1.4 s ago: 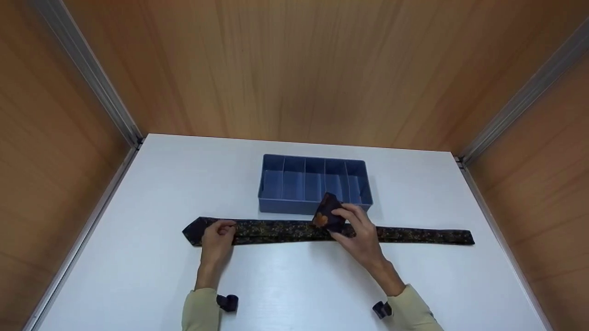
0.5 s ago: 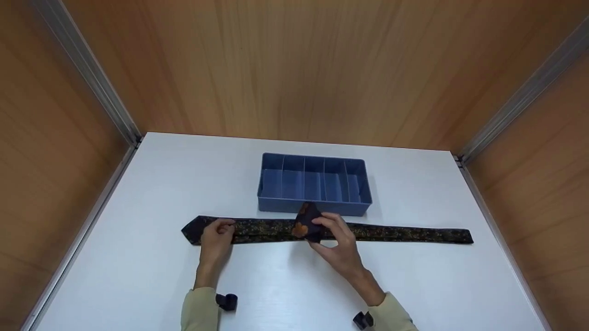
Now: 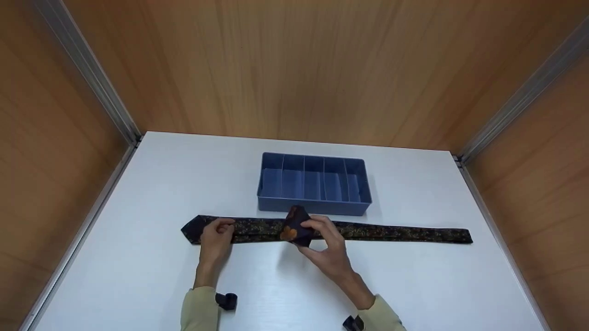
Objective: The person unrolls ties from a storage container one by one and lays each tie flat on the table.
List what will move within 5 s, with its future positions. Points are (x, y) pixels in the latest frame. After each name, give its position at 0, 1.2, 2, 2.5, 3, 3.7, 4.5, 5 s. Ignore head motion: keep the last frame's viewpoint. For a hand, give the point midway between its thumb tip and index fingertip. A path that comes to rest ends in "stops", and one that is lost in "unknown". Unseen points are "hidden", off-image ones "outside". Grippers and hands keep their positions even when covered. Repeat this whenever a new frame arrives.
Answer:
navy tie with orange flowers: (296, 226) (268, 231) (258, 234) (250, 236) (244, 241) (234, 245) (222, 252) (217, 255)
left hand: (229, 224) (230, 225) (223, 220) (225, 226) (223, 231) (218, 237) (206, 246) (200, 248)
right hand: (294, 234) (268, 238) (257, 240) (249, 242) (242, 245) (229, 250) (214, 255) (207, 257)

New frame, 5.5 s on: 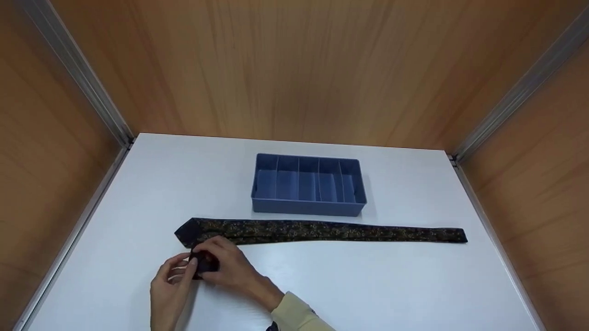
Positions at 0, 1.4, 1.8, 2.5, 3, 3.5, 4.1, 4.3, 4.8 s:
navy tie with orange flowers: (204, 262) (185, 264) (185, 264) (190, 264) (195, 266) (199, 265) (204, 265) (205, 265) (209, 265)
left hand: (187, 255) (160, 268) (156, 270) (172, 268) (176, 269) (176, 268) (176, 268) (177, 264) (189, 254)
right hand: (193, 260) (185, 267) (186, 268) (192, 267) (197, 265) (201, 264) (208, 265) stops

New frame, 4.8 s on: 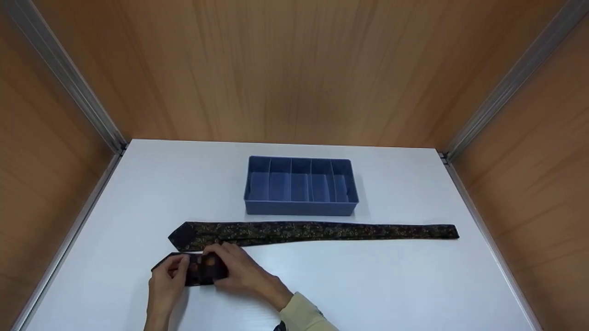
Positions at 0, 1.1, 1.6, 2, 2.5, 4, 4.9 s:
navy tie with orange flowers: (202, 268) (207, 268) (208, 268) (209, 267) (213, 266) (220, 266) (227, 266)
right hand: (205, 266) (214, 266) (216, 266) (220, 264) (228, 261) (246, 261) (260, 262)

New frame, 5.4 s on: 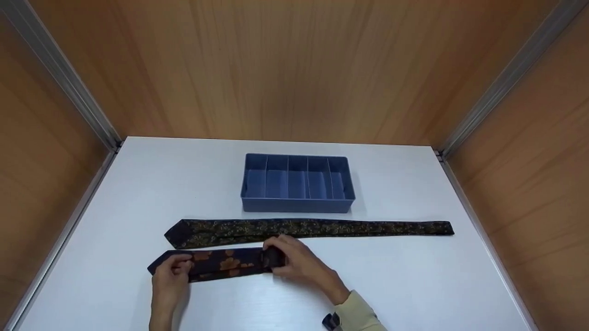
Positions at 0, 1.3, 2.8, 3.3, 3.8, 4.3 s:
navy tie with orange flowers: (225, 263) (231, 263) (237, 262) (240, 262) (244, 261) (245, 262)
right hand: (263, 259) (279, 259) (292, 258) (298, 259) (306, 259) (311, 259)

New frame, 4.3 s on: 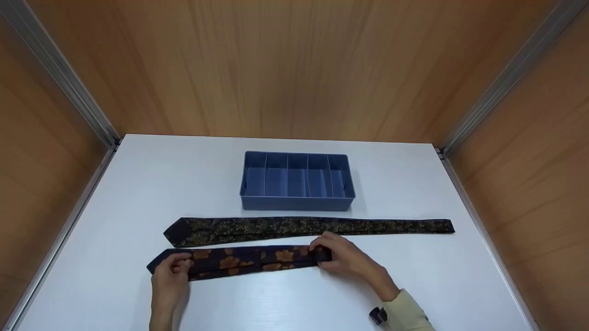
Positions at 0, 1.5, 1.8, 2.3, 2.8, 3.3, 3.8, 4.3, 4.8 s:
navy tie with orange flowers: (245, 260) (250, 259) (252, 259) (256, 259) (259, 259) (261, 259) (263, 258) (267, 258) (272, 258)
right hand: (311, 257) (325, 256) (329, 256) (335, 255) (343, 254) (349, 254) (354, 254) (363, 254) (372, 255)

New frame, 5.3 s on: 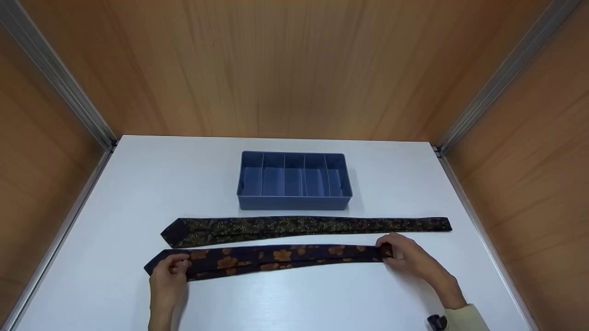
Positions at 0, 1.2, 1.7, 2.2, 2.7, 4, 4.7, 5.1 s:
navy tie with orange flowers: (271, 257) (276, 257) (278, 257) (280, 257) (281, 257) (286, 256) stops
right hand: (376, 255) (386, 255) (390, 255) (392, 254) (397, 253) (410, 256) (415, 255) (417, 253)

